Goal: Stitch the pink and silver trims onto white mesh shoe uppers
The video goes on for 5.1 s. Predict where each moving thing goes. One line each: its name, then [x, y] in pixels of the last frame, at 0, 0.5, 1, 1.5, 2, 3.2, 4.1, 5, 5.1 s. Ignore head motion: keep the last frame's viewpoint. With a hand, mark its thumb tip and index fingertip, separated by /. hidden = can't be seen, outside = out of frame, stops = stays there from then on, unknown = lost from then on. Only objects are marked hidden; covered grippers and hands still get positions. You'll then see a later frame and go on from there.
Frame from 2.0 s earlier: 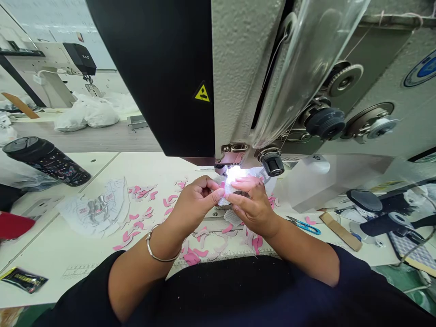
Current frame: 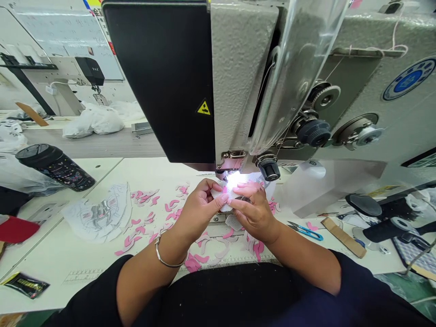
left hand: [227, 194]/[220, 191] [225, 194]/[221, 192] [226, 194]/[220, 192] [229, 187]/[224, 181] stops
right hand: [237, 204]/[228, 203] [235, 205]/[227, 203] [236, 206]/[228, 204] [240, 196]/[230, 197] [235, 200]/[229, 198] [236, 198]/[230, 196] [237, 196]/[232, 196] [238, 194]/[231, 193] [237, 193]/[230, 191]

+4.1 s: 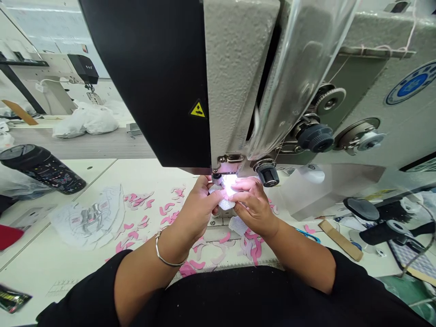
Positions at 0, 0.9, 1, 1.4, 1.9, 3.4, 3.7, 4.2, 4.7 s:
white mesh shoe upper with pink trim: [232, 193] [232, 194] [231, 193] [232, 192] [233, 192] [239, 193] [241, 194] stops
right hand: [234, 200]/[229, 200] [235, 198]/[227, 197] [234, 197]/[227, 195] [232, 197]/[226, 192] stops

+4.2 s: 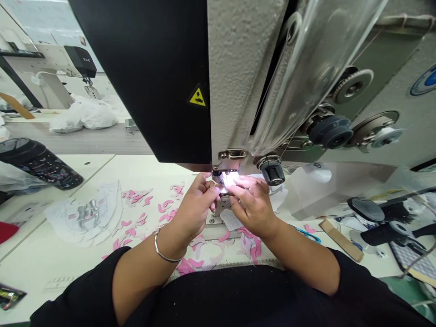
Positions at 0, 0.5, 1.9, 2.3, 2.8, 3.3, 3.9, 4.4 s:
white mesh shoe upper with pink trim: [243, 193] [244, 193] [251, 195] [256, 197] [254, 199] [250, 200] [246, 198] [248, 206]
left hand: [223, 185]/[218, 179] [222, 185]/[218, 180] [222, 185]/[216, 186] [220, 185]/[214, 186] [220, 183]/[216, 183] [219, 180]/[218, 183] [218, 183]/[224, 185] [216, 186]/[222, 191]
right hand: [233, 196]/[228, 187] [234, 196]/[228, 187] [236, 197]/[227, 187] [233, 201]/[227, 187] [234, 204]/[226, 189] [235, 203]/[226, 193] [232, 203]/[227, 195] [234, 203]/[230, 196]

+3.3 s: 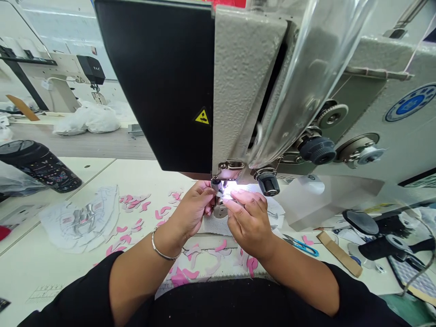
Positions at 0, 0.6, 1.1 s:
left hand: [217, 188]/[216, 191] [216, 191]/[222, 193] [215, 194]/[220, 199]

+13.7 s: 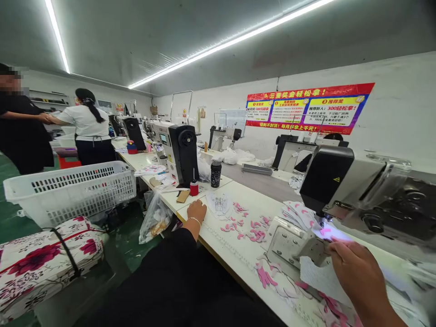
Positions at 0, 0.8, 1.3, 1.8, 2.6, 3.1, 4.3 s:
stack of white uppers with silver trim: [220, 203] [221, 203] [217, 198] [219, 194] [294, 231] [286, 227] [286, 227]

